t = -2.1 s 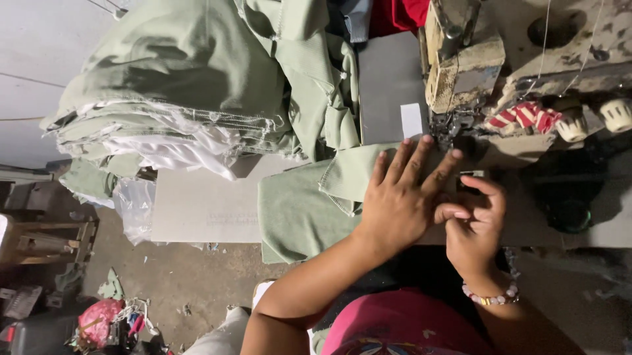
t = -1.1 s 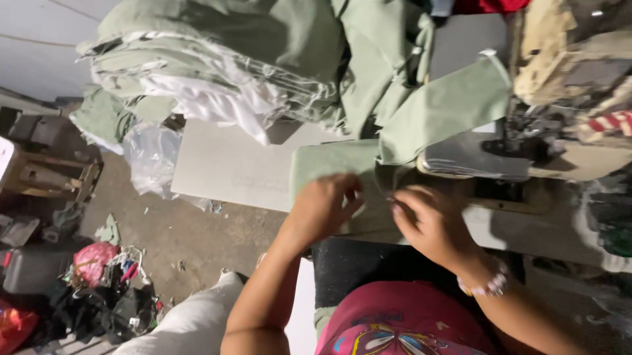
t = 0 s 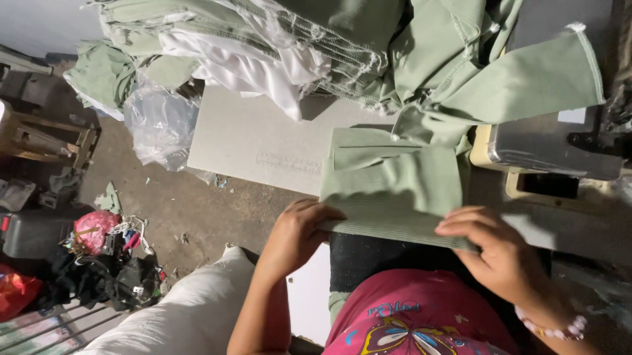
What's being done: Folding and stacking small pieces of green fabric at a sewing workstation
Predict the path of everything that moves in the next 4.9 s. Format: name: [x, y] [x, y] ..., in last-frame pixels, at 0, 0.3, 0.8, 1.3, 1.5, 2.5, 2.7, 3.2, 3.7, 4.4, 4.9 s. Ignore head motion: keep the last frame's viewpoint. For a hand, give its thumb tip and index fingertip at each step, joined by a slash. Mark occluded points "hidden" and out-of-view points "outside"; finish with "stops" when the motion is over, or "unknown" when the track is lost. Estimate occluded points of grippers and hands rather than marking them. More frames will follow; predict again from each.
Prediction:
green ribbed fabric strip: [390, 197] [398, 200] [394, 183] [386, 184] [391, 188] [515, 157] [568, 150] [520, 115] [524, 121] [567, 189] [472, 162]
left hand: [327, 234]/[341, 217] [337, 198]/[326, 207] [340, 168]/[327, 172] [427, 165]/[435, 152] [444, 177]/[441, 166] [581, 184]/[591, 168] [627, 223]/outside [575, 132]/[576, 101] [504, 143]/[486, 127] [528, 159]/[555, 124] [539, 173]/[536, 148]
right hand: [458, 240]/[439, 232] [449, 196]/[449, 189] [439, 168]/[447, 158] [456, 172]/[453, 160] [462, 181]/[464, 167] [524, 211]/[557, 194] [557, 217]/[572, 200] [576, 170]/[581, 151] [522, 182]/[519, 177] [553, 215]/[549, 220] [516, 179]/[521, 171]

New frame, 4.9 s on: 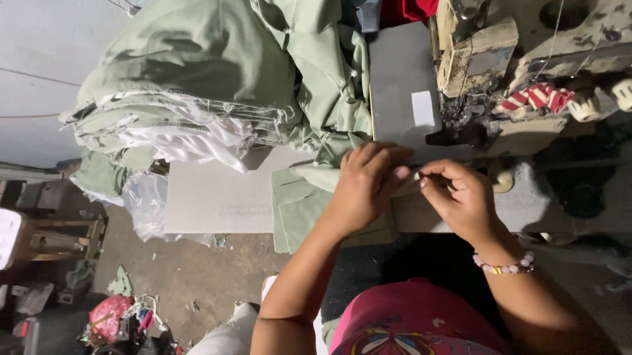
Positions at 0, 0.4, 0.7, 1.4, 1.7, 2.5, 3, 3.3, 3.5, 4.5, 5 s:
green ribbed fabric strip: [346, 179] [379, 172] [376, 174] [370, 183] [372, 183] [396, 166] [371, 170] [372, 158] [369, 137] [403, 99] [403, 99]
heap of sewn green fabric strips: [326, 69] [326, 69] [326, 69] [326, 69] [326, 69] [326, 69] [326, 69] [326, 69] [326, 69] [325, 52] [325, 45]
left hand: [411, 173]/[407, 154] [388, 161]/[380, 155] [377, 160]/[372, 155] [365, 166]/[359, 163] [363, 165]/[357, 164] [423, 137]/[418, 119] [478, 201]/[463, 141] [447, 162]/[432, 132] [422, 130]/[420, 90] unknown
right hand: [418, 180]/[419, 173] [405, 189]/[411, 182] [396, 180]/[413, 176] [397, 180]/[410, 160] [394, 186]/[409, 153] [435, 178]/[437, 179] [471, 210]/[474, 181] [467, 181]/[460, 167] [459, 160]/[454, 149] [449, 195]/[451, 201] [456, 203]/[484, 179]

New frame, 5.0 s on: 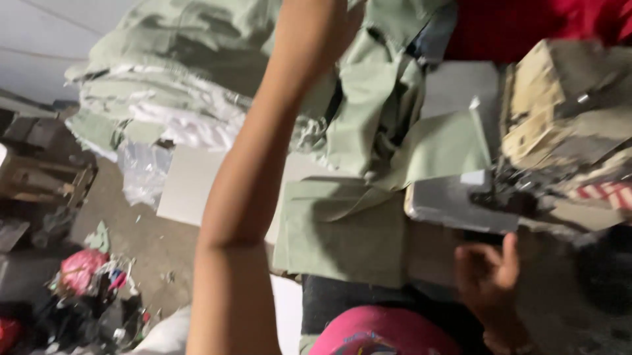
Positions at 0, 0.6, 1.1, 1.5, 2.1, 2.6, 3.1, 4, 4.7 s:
green ribbed fabric strip: [341, 232] [343, 214] [343, 206] [339, 222] [346, 236] [345, 229] [410, 210] [433, 208] [401, 193]
heap of sewn green fabric strips: [375, 74] [374, 87] stops
left hand: [358, 30]/[355, 13] [343, 229]/[346, 224] [275, 187]/[281, 183] [276, 236]/[278, 233] [285, 262]/[288, 258] [316, 272]/[292, 248] [341, 199]/[342, 188] [485, 214]/[480, 203] [465, 210]/[480, 196]
right hand: [461, 256]/[497, 241] [368, 231]/[362, 221] [371, 167]/[368, 177] [375, 236]/[365, 228] [378, 254]/[370, 240] [379, 242]/[373, 238] [484, 223]/[502, 213] [463, 236]/[470, 230] [457, 239]/[484, 228]

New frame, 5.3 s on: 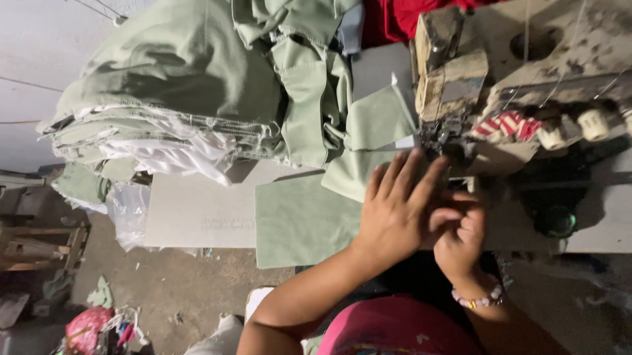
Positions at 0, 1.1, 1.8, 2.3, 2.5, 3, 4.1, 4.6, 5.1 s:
green ribbed fabric strip: [360, 175] [401, 185] [359, 180] [395, 190] [392, 188] [391, 191] [357, 179] [377, 128] [369, 135]
left hand: [454, 211]/[440, 159] [415, 241]/[408, 210] [315, 143]/[307, 134] [396, 177]/[385, 166] [397, 174]/[385, 167] [390, 164]/[385, 164] [438, 199]/[427, 157] [371, 135]/[370, 118] [336, 231]/[327, 237]
right hand: [448, 206]/[448, 193] [432, 185]/[434, 182] [415, 206]/[418, 204] [405, 202]/[413, 202] [407, 190]/[416, 205] [409, 196]/[420, 214] [434, 194]/[434, 197] [434, 197]/[429, 201] [356, 243]/[350, 221]

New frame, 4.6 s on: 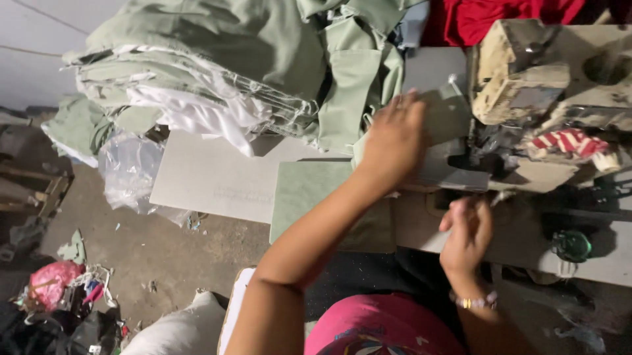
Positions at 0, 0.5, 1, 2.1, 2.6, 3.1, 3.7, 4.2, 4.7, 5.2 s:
green ribbed fabric strip: [425, 123] [415, 128] [415, 128] [418, 105] [432, 80] stops
green ribbed fabric strip: [326, 202] [330, 198] [341, 235] [340, 232] [328, 225] [366, 221] [416, 184] [415, 179] [407, 170] [421, 124]
left hand: [418, 128]/[419, 112] [360, 217]/[347, 222] [290, 252]/[299, 242] [361, 105]/[363, 107] [383, 233]/[376, 214] [403, 212]/[394, 200] [444, 166]/[442, 152] [491, 230]/[488, 178] [472, 190]/[460, 161] [424, 130]/[419, 125]
right hand: [460, 202]/[452, 207] [379, 232]/[379, 209] [402, 267]/[379, 256] [405, 237]/[409, 239] [410, 236]/[413, 233] [396, 234]/[406, 237] [430, 200]/[431, 206] [457, 223]/[464, 217] [464, 205]/[472, 194] [456, 200]/[462, 193]

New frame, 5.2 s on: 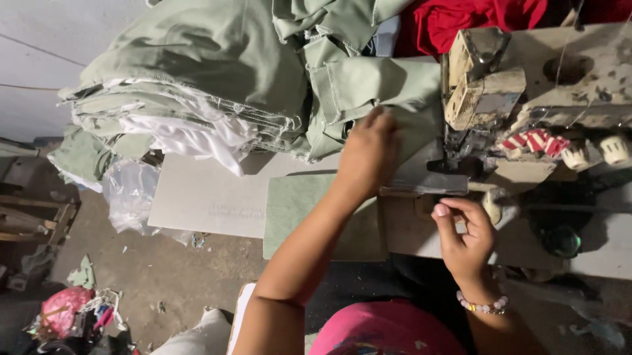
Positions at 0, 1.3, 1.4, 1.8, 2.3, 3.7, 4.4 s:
green ribbed fabric strip: [400, 133] [416, 209] [416, 208] [417, 209] [397, 190] [396, 130] [396, 130]
left hand: [403, 138]/[398, 134] [441, 209]/[431, 188] [432, 199]/[419, 189] [407, 201]/[398, 194] [429, 170]/[428, 143] [379, 195]/[370, 183] [330, 248]/[321, 227]
right hand: [441, 205]/[446, 198] [430, 208]/[442, 199] [430, 211]/[445, 199] [431, 213]/[439, 211] [428, 204]/[438, 201] [409, 230]/[411, 218] [364, 229]/[357, 224]

